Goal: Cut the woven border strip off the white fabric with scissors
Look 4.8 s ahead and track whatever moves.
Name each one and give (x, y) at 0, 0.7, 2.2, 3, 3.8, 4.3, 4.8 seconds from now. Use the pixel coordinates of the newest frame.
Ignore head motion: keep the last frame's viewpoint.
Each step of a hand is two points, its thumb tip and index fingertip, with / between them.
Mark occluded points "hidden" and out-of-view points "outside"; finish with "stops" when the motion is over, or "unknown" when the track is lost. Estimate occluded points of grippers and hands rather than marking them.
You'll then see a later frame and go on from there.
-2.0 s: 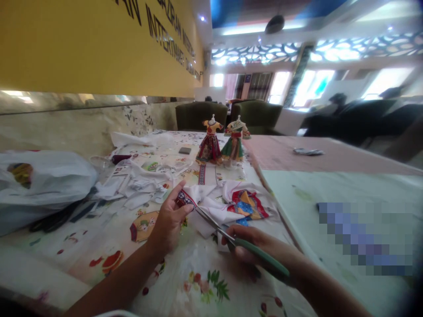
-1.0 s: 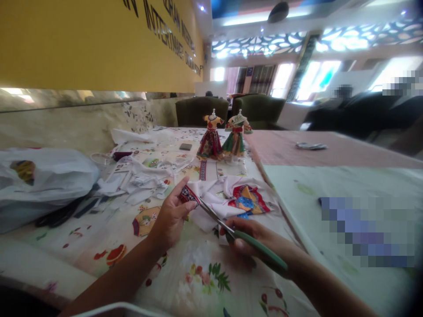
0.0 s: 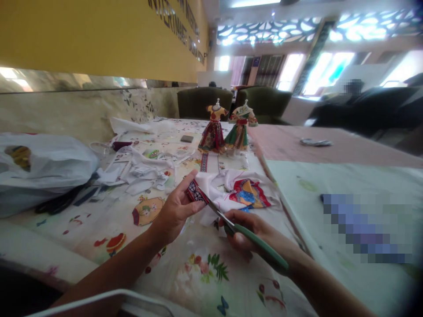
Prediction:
right hand: (230, 237)/(224, 233) (229, 237)/(226, 235) (226, 237)/(224, 232) (223, 235)/(224, 233) (223, 239)/(221, 232) stops

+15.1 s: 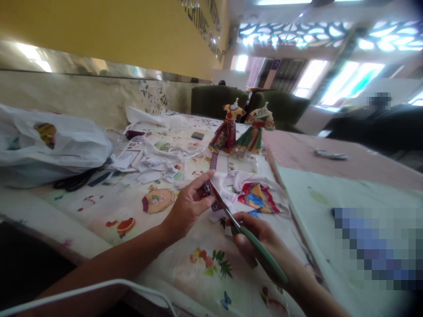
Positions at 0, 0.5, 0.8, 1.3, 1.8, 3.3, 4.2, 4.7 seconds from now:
left hand: (217, 197)/(213, 171) (217, 196)/(213, 171) (218, 199)/(214, 171) (219, 198)/(214, 172) (221, 199)/(214, 171) (207, 184)/(203, 170) (208, 178)/(215, 176) (217, 192)/(203, 167)
right hand: (230, 234)/(229, 230) (230, 234)/(229, 230) (231, 235)/(228, 228) (230, 234)/(229, 228) (230, 233)/(228, 229) (232, 222)/(236, 229) (230, 246)/(233, 239) (226, 232)/(233, 230)

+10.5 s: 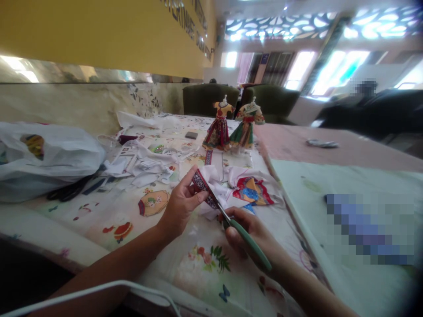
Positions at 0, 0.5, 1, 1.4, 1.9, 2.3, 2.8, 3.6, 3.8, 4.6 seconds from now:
left hand: (209, 191)/(196, 165) (211, 194)/(200, 164) (211, 192)/(202, 168) (210, 192)/(202, 167) (211, 192)/(202, 167) (210, 193)/(202, 168) (211, 193)/(204, 169) stops

